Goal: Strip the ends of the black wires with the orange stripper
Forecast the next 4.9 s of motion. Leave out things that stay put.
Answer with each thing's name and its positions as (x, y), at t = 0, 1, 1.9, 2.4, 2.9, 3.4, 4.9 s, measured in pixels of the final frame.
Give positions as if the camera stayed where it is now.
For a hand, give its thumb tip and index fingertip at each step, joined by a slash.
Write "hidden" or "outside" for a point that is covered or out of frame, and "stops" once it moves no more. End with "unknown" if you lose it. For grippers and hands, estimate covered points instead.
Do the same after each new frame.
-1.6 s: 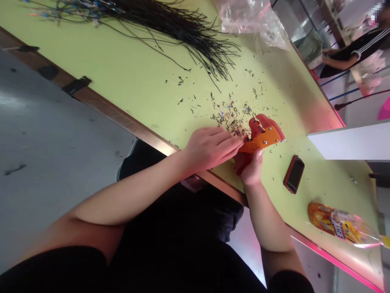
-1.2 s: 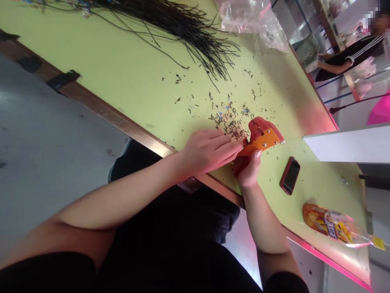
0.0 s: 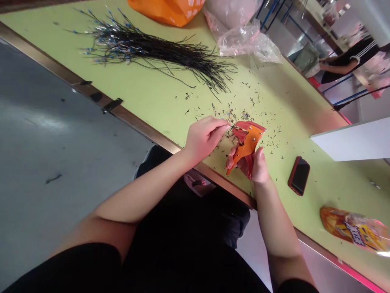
orange wire stripper: (247, 146) (245, 146) (250, 139) (250, 137) (252, 138) stops
short wire piece: (232, 127) (231, 127) (238, 134) (239, 135) hidden hidden hidden
left hand: (228, 125)/(229, 128) (228, 130)/(229, 131) (230, 134)/(234, 132) (232, 140)/(236, 136) (235, 143)/(234, 144) (236, 144)/(235, 145) (236, 146)/(236, 147)
right hand: (263, 146)/(231, 155) (245, 147)/(236, 163) (251, 143)/(233, 146) (250, 142)/(233, 137) (249, 146)/(231, 155) (249, 144)/(234, 159) (250, 147)/(233, 161)

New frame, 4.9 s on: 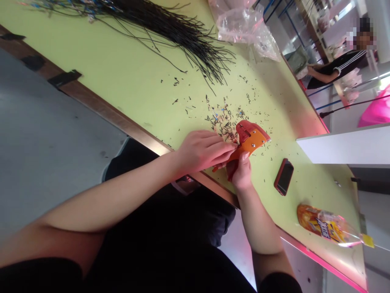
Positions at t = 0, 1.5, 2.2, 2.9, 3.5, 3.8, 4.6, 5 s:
orange wire stripper: (247, 144) (243, 152) (244, 152) (244, 151) (243, 152) (242, 151) (243, 152) (287, 161)
short wire piece: hidden (229, 129) (228, 130) (228, 130) (229, 132) (228, 132) (226, 130) (217, 109)
left hand: (232, 150)/(232, 150) (226, 130)/(226, 130) (223, 133)/(224, 129) (221, 132)/(223, 132) (222, 133)/(224, 134) (221, 132)/(223, 135) (221, 130)/(223, 131) (210, 112)/(213, 112)
right hand: (247, 151)/(226, 163) (258, 156)/(228, 165) (257, 157)/(229, 163) (253, 155)/(229, 163) (252, 156)/(228, 162) (248, 153)/(231, 165) (241, 159)/(229, 169) (281, 169)/(254, 165)

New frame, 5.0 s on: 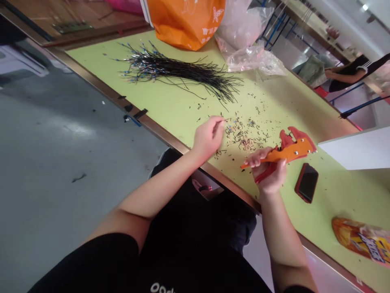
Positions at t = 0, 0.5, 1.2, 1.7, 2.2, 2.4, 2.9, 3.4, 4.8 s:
orange wire stripper: (286, 152) (252, 150) (254, 146) (255, 146) (255, 146) (254, 146) (253, 145) (256, 143) (251, 154)
short wire piece: (226, 120) (234, 130) (243, 143) (244, 145) hidden hidden hidden hidden (236, 137)
left hand: (221, 123)/(224, 123) (231, 133)/(232, 131) (239, 147)/(240, 148) (240, 150)/(241, 150) (240, 150)/(241, 150) (239, 150)/(241, 150) (239, 150)/(241, 151) (238, 145)/(240, 146) (231, 136)/(233, 139)
right hand: (280, 158)/(260, 161) (258, 156)/(236, 157) (261, 153)/(237, 145) (257, 152)/(239, 148) (252, 153)/(235, 160) (254, 152)/(237, 161) (254, 150)/(238, 162) (257, 148)/(242, 160) (271, 151)/(242, 167)

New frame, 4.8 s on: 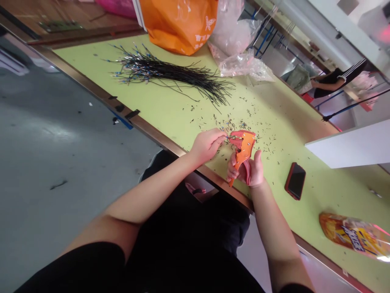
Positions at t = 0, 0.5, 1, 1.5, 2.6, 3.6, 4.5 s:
orange wire stripper: (243, 152) (244, 153) (242, 153) (241, 152) (241, 150) (245, 145) (244, 143)
short wire piece: (229, 137) (231, 140) (230, 140) (229, 137) (227, 135) (235, 142) (231, 142)
left hand: (224, 135)/(227, 139) (228, 140)/(226, 146) (227, 138)/(224, 145) (226, 136)/(223, 144) (225, 135)/(223, 143) (230, 143)/(223, 151) (229, 146)/(221, 154)
right hand: (261, 150)/(235, 165) (260, 150)/(235, 166) (254, 152)/(233, 167) (249, 153)/(233, 166) (240, 154)/(233, 168) (253, 149)/(229, 151) (249, 148)/(230, 145)

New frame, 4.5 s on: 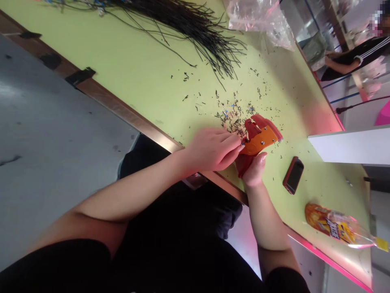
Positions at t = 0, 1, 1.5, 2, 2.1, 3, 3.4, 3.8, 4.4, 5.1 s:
orange wire stripper: (258, 142) (257, 142) (257, 142) (257, 142) (257, 142) (278, 142) (266, 147) (263, 148) (252, 148) (254, 145)
left hand: (240, 145)/(228, 153) (240, 148)/(229, 154) (240, 148)/(228, 156) (240, 148)/(228, 156) (240, 148)/(228, 156) (239, 142)/(233, 145) (240, 140)/(233, 137) (239, 142)/(229, 140) (238, 145)/(228, 153) (238, 149)/(231, 156)

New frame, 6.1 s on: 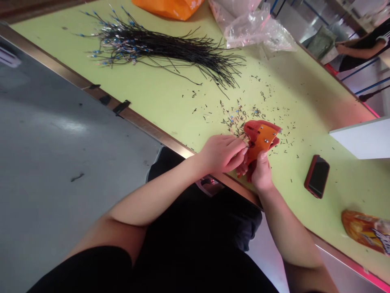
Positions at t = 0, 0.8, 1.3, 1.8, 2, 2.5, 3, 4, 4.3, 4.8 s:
orange wire stripper: (260, 144) (314, 143) (314, 143) (303, 141) (302, 141) (299, 141) (296, 139) (268, 146) (266, 145) (263, 146)
short wire piece: (248, 144) (236, 122) (232, 104) hidden hidden hidden hidden hidden hidden hidden
long black wire: (166, 68) (166, 68) (166, 68) (160, 69) (158, 70) hidden hidden (200, 124) stops
left hand: (243, 148)/(238, 155) (235, 125)/(234, 124) (229, 106)/(232, 104) (200, 80)/(199, 85) (200, 72)/(200, 75) unknown
right hand: (266, 149)/(246, 163) (307, 139)/(293, 140) (315, 138)/(296, 139) (311, 136)/(289, 138) (309, 136)/(288, 138) (303, 136)/(287, 137) (303, 135)/(280, 137) (278, 146)/(257, 156) (280, 147)/(255, 156) (269, 146)/(250, 160)

